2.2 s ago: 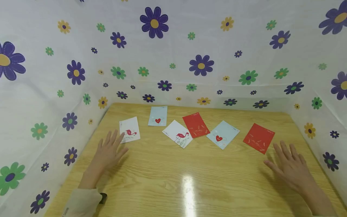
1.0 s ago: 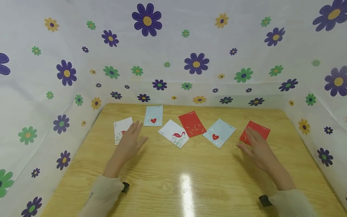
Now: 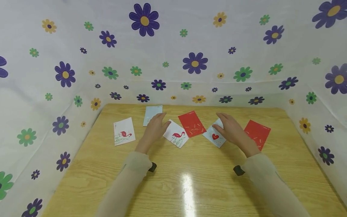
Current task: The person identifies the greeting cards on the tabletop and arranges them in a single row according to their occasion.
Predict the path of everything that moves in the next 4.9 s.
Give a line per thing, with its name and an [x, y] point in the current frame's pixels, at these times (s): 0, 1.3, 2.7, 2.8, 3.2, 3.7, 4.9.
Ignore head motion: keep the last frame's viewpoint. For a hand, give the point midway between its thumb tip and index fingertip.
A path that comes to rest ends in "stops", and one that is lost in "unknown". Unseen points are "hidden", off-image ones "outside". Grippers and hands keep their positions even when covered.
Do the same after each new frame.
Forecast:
red greeting card with gold pattern: [192, 124] [192, 124] [191, 124] [192, 124] [191, 124] [192, 121] [187, 140]
left hand: [169, 117] [180, 114] [182, 118] [183, 117] [184, 113] [185, 107] [180, 121]
right hand: [214, 120] [196, 114] [193, 114] [193, 114] [196, 111] [200, 107] [198, 124]

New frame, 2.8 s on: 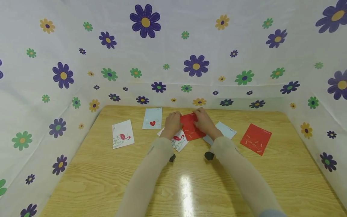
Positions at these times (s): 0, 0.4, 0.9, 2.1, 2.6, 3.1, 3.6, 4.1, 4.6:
red greeting card with gold pattern: [192, 127] [192, 127] [192, 124] [187, 144] [178, 156] [167, 166] [155, 171] [146, 173] [142, 175]
left hand: [183, 120] [184, 115] [185, 110] [181, 124] [173, 135] [162, 144] [152, 148] [144, 150] [140, 153]
right hand: [194, 116] [197, 114] [200, 110] [198, 128] [190, 138] [180, 148] [170, 153] [161, 156] [157, 157]

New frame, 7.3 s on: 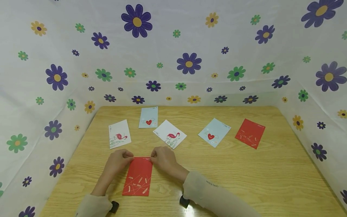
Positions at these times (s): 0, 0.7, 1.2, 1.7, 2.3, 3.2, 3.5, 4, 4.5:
left hand: [135, 157] [135, 155] [139, 148] [150, 141] [168, 135] [197, 126] [206, 123] [221, 121] [234, 123]
right hand: [152, 157] [153, 155] [161, 153] [176, 147] [196, 143] [226, 136] [236, 133] [248, 128] [257, 124]

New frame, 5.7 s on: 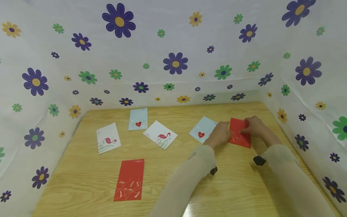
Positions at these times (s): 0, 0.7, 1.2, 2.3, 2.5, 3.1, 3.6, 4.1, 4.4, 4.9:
red greeting card with gold pattern: [240, 133] [243, 137] [242, 141] [232, 146] [227, 148] [207, 161] [194, 167] [182, 170] [176, 172] [167, 174]
left hand: [229, 128] [230, 124] [233, 124] [224, 126] [219, 127] [200, 139] [187, 145] [175, 149] [169, 150] [161, 151]
right hand: [241, 126] [243, 128] [247, 125] [241, 129] [236, 131] [217, 141] [203, 147] [192, 150] [185, 151] [177, 153]

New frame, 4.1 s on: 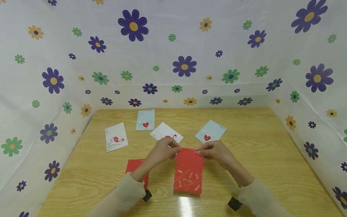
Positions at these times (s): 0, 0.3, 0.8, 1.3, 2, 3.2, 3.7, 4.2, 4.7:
red greeting card with gold pattern: [189, 170] [183, 172] [174, 173] [169, 172] [166, 173] stops
left hand: [181, 149] [175, 150] [168, 151] [163, 152] [159, 154] [158, 155] [157, 155] [151, 147] [151, 136]
right hand: [198, 151] [192, 152] [183, 153] [178, 154] [175, 155] [173, 156] [173, 156] [173, 154] [174, 142]

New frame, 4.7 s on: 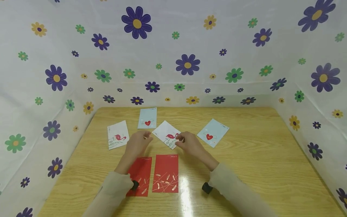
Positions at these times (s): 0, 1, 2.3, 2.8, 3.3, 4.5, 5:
white flamingo greeting card: [168, 134] [168, 134] [167, 135] [167, 135] [169, 131] [186, 137] [195, 150]
left hand: [153, 135] [155, 128] [158, 132] [157, 129] [159, 120] [179, 119] [188, 131]
right hand: [177, 141] [168, 123] [164, 125] [166, 124] [172, 116] [197, 122] [205, 133]

